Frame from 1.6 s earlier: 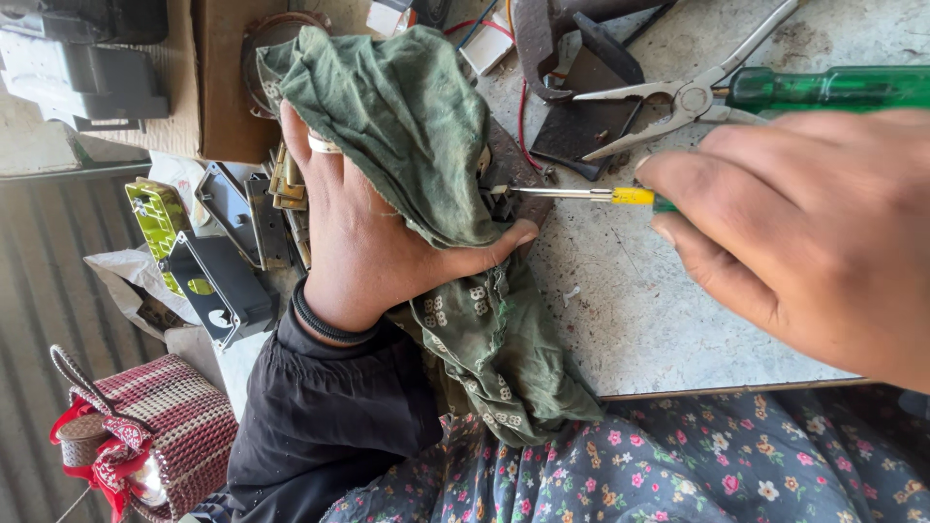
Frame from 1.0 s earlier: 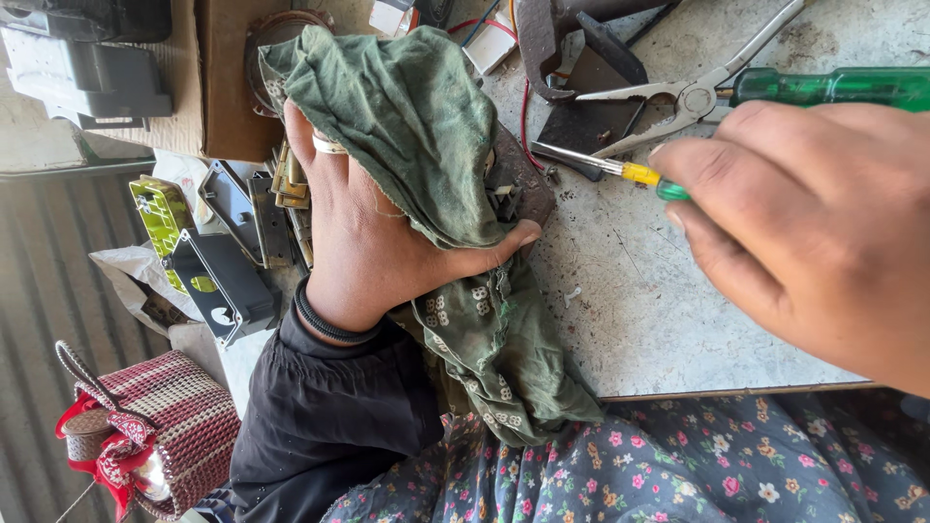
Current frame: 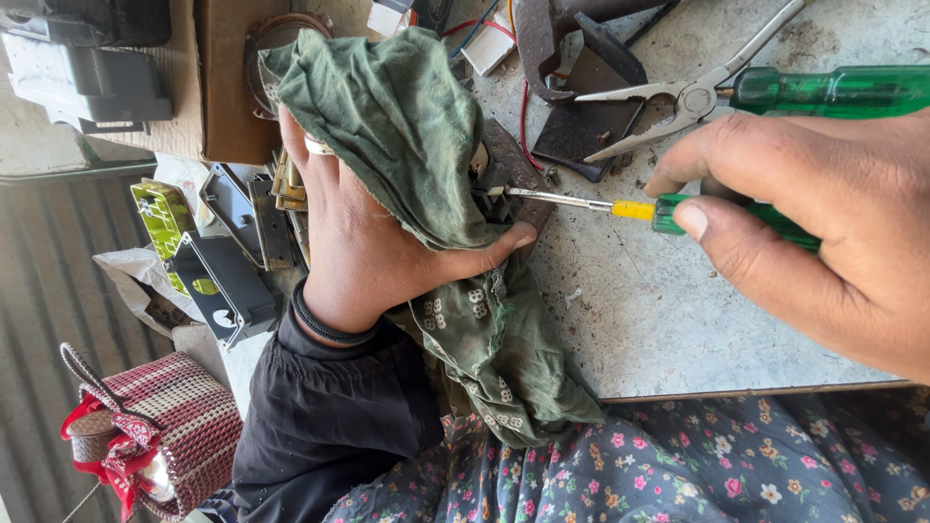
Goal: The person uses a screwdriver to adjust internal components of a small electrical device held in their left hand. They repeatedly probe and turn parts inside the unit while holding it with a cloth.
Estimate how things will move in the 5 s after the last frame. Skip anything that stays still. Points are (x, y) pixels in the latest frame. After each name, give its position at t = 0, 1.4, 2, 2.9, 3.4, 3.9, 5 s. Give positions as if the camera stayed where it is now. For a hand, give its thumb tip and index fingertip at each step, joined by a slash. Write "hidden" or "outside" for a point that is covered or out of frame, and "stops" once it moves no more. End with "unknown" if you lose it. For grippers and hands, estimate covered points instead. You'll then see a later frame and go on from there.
green screwdriver with yellow collar: (648, 212) (643, 208) (609, 226) (645, 174) (653, 163) (645, 166) (695, 188)
green patterned cloth: (440, 211) (444, 221) (435, 231) (439, 194) (455, 192) (447, 192) (425, 212)
dark electrical switch unit: (487, 189) (492, 203) (487, 212) (497, 189) (511, 178) (504, 186) (464, 180)
left hand: (517, 241)/(436, 90) (501, 251)/(403, 102) (504, 251)/(390, 108) (517, 224)/(408, 82) (525, 218)/(421, 77) (522, 225)/(415, 83) (496, 246)/(358, 61)
right hand: (696, 212)/(664, 181) (656, 245)/(656, 188) (634, 254)/(603, 213) (666, 207)/(649, 153) (667, 196)/(647, 147) (647, 192)/(637, 150) (711, 202)/(702, 176)

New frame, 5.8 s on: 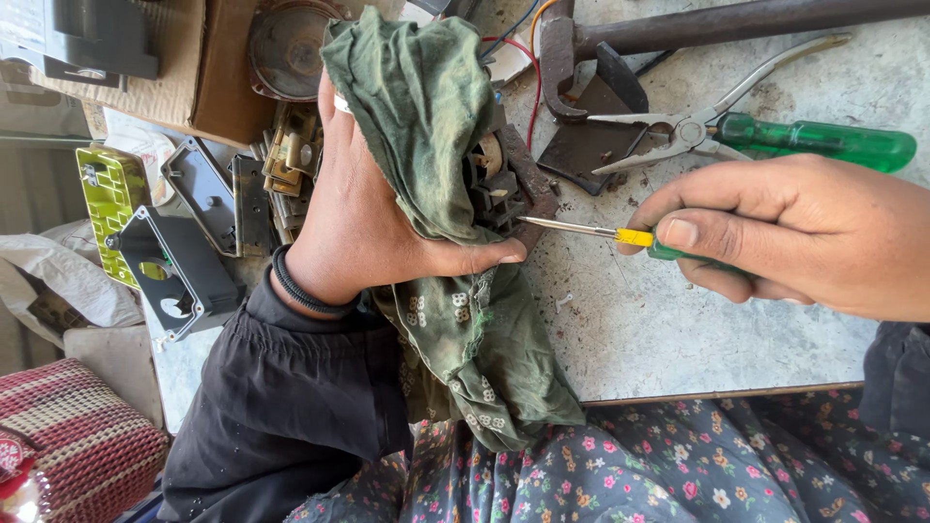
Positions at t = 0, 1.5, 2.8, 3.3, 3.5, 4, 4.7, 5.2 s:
green screwdriver with yellow collar: (647, 240) (621, 230) (642, 226) (645, 215) (646, 215) (652, 213) (656, 182) (657, 188)
green patterned cloth: (443, 211) (461, 214) (454, 211) (457, 213) (457, 215) (465, 215) (455, 182) (459, 196)
dark electrical switch unit: (491, 186) (508, 194) (502, 189) (507, 192) (505, 194) (511, 191) (505, 167) (514, 169)
left hand: (503, 264)/(465, 81) (522, 253)/(479, 93) (522, 246)/(461, 92) (516, 252)/(478, 101) (512, 253)/(468, 98) (525, 247)/(468, 82) (522, 225)/(464, 92) (532, 228)/(451, 76)
right hand: (659, 232)/(636, 237) (668, 273)/(635, 222) (659, 256)/(673, 207) (650, 249)/(674, 191) (674, 248)/(664, 194) (662, 242)/(661, 187) (716, 220)/(678, 175) (665, 217)/(670, 154)

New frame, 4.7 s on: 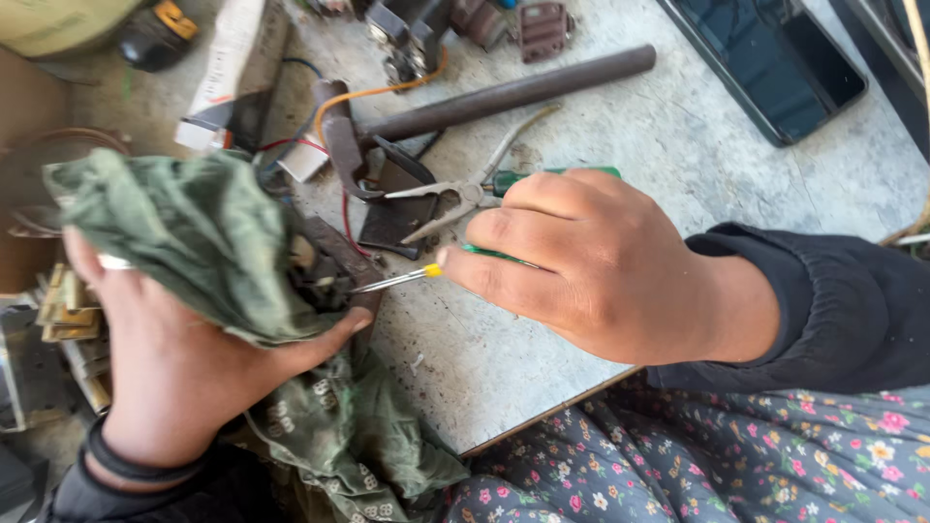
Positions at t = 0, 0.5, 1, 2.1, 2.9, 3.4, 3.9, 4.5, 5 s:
green screwdriver with yellow collar: (439, 269) (448, 269) (438, 296) (430, 290) (466, 274) (455, 283) (454, 275) (472, 272) (440, 281)
green patterned cloth: (262, 305) (267, 320) (291, 320) (285, 319) (298, 323) (294, 327) (299, 323) (288, 319) (268, 317)
left hand: (351, 325)/(245, 216) (358, 328)/(221, 207) (348, 331)/(197, 217) (346, 334)/(197, 213) (350, 332)/(199, 222) (353, 339)/(190, 214) (350, 332)/(195, 215) (344, 333)/(185, 238) (333, 338)/(185, 284)
right hand: (498, 287)/(452, 260) (466, 290)/(445, 241) (468, 311)/(423, 286) (480, 303)/(425, 285) (473, 304)/(465, 252) (477, 300)/(441, 271) (488, 281)/(448, 269) (482, 293)/(475, 262) (463, 305)/(445, 268)

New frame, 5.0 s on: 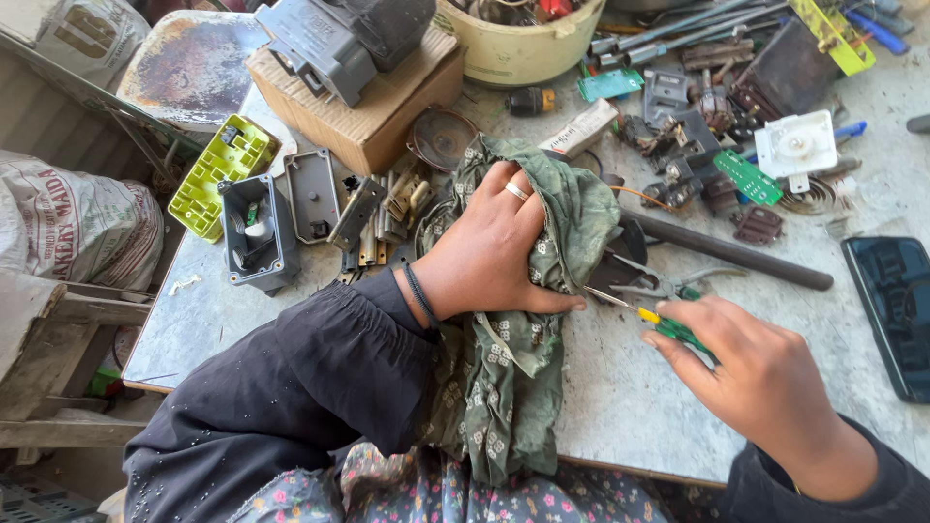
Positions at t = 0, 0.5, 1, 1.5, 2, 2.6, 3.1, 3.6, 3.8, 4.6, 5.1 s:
green screwdriver with yellow collar: (657, 320) (658, 319) (661, 319) (676, 326) (650, 338) (652, 314) (670, 306) (676, 301) (654, 298) (637, 305) (635, 299)
green patterned cloth: (552, 269) (549, 272) (557, 267) (551, 265) (543, 262) (532, 257) (527, 293) (497, 293) (496, 283) (527, 280) (535, 281)
dark electrical switch unit: hidden hidden hidden (590, 267) (578, 255) (567, 248) (581, 231) (560, 234) (555, 232) (584, 257) (588, 259)
left hand: (576, 306)/(528, 222) (575, 308)/(558, 192) (579, 302)/(555, 195) (577, 301)/(562, 176) (565, 308)/(572, 178) (558, 306)/(576, 180) (550, 283)/(556, 163) (523, 239)/(530, 173) (507, 219)/(517, 166) (541, 313)/(570, 188) (542, 313)/(572, 191)
right hand: (658, 345)/(671, 313) (660, 346)/(671, 311) (665, 343)/(667, 305) (680, 345)/(675, 308) (669, 358)/(656, 334) (666, 338)/(657, 305) (673, 331)/(681, 296) (660, 325)/(666, 284) (660, 331)/(662, 286) (647, 333)/(635, 295) (644, 320)/(631, 296)

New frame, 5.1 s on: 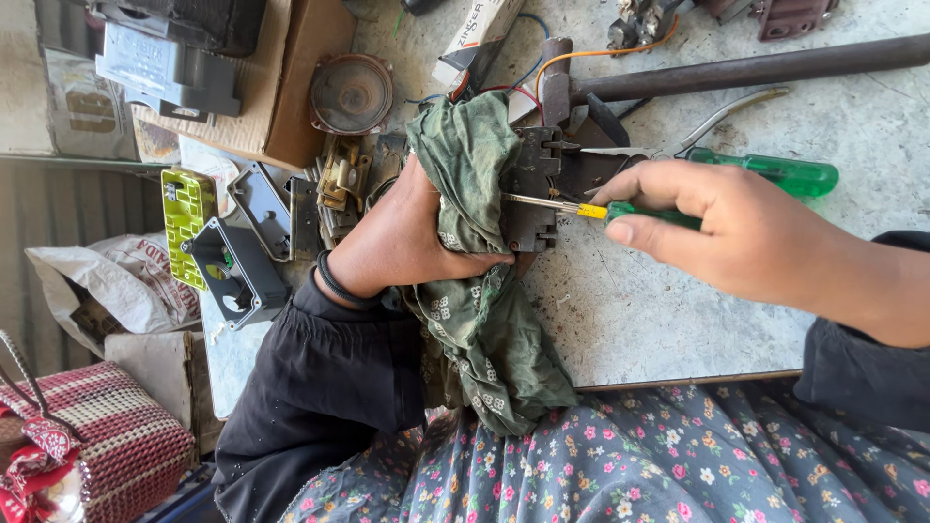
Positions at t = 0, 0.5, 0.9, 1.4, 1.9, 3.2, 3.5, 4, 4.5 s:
green screwdriver with yellow collar: (603, 212) (602, 211) (587, 218) (613, 209) (605, 205) (616, 175) (634, 179) (652, 178) (602, 185)
green patterned cloth: (472, 240) (470, 265) (459, 254) (471, 279) (465, 289) (474, 223) (477, 234) (478, 278) (485, 270)
left hand: (499, 265)/(471, 120) (490, 256)/(472, 117) (414, 182)/(421, 110) (498, 278)/(443, 163) (503, 276)/(454, 135) (513, 259)/(479, 99) (513, 258)/(471, 138) (511, 268)/(465, 135) (520, 258)/(473, 136)
right hand: (614, 237)/(602, 207) (626, 228)/(604, 191) (614, 247)/(583, 202) (640, 227)/(606, 198) (658, 227)/(624, 177) (667, 192)/(639, 167) (691, 194)/(659, 163) (709, 192)/(675, 161) (641, 208)/(603, 161)

